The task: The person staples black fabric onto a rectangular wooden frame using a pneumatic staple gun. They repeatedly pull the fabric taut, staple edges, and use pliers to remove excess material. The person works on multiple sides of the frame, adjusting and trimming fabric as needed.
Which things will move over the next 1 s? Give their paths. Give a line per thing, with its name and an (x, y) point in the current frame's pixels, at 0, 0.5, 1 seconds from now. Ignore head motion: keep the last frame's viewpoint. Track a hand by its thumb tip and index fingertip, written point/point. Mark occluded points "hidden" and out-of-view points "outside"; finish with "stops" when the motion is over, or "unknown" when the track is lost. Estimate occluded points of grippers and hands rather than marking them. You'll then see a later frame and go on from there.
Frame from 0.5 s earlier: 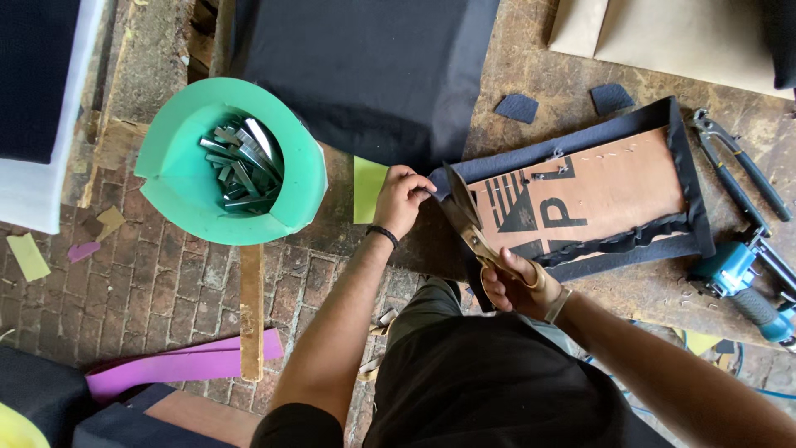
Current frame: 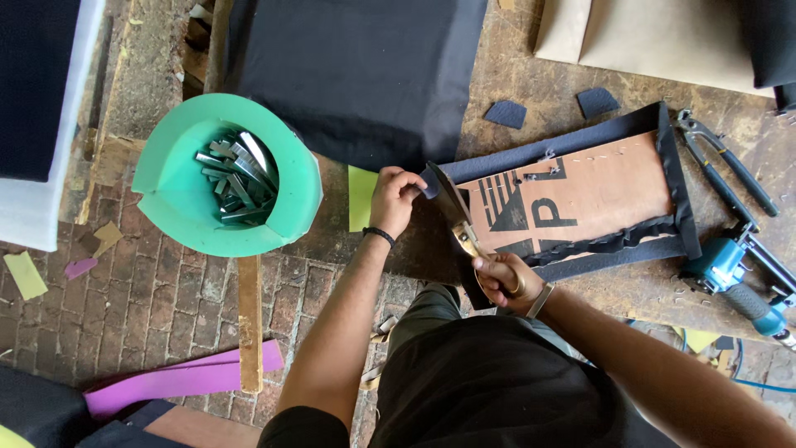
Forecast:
large brass-handled scissors: (466, 236) (477, 241) (617, 229)
small dark fabric scrap: (428, 185) (420, 170) (375, 158)
left hand: (420, 188)/(421, 187) (412, 172)/(410, 168) (619, 145)/(606, 133)
right hand: (474, 259)/(494, 280) (479, 273)/(495, 290) (615, 253)/(591, 271)

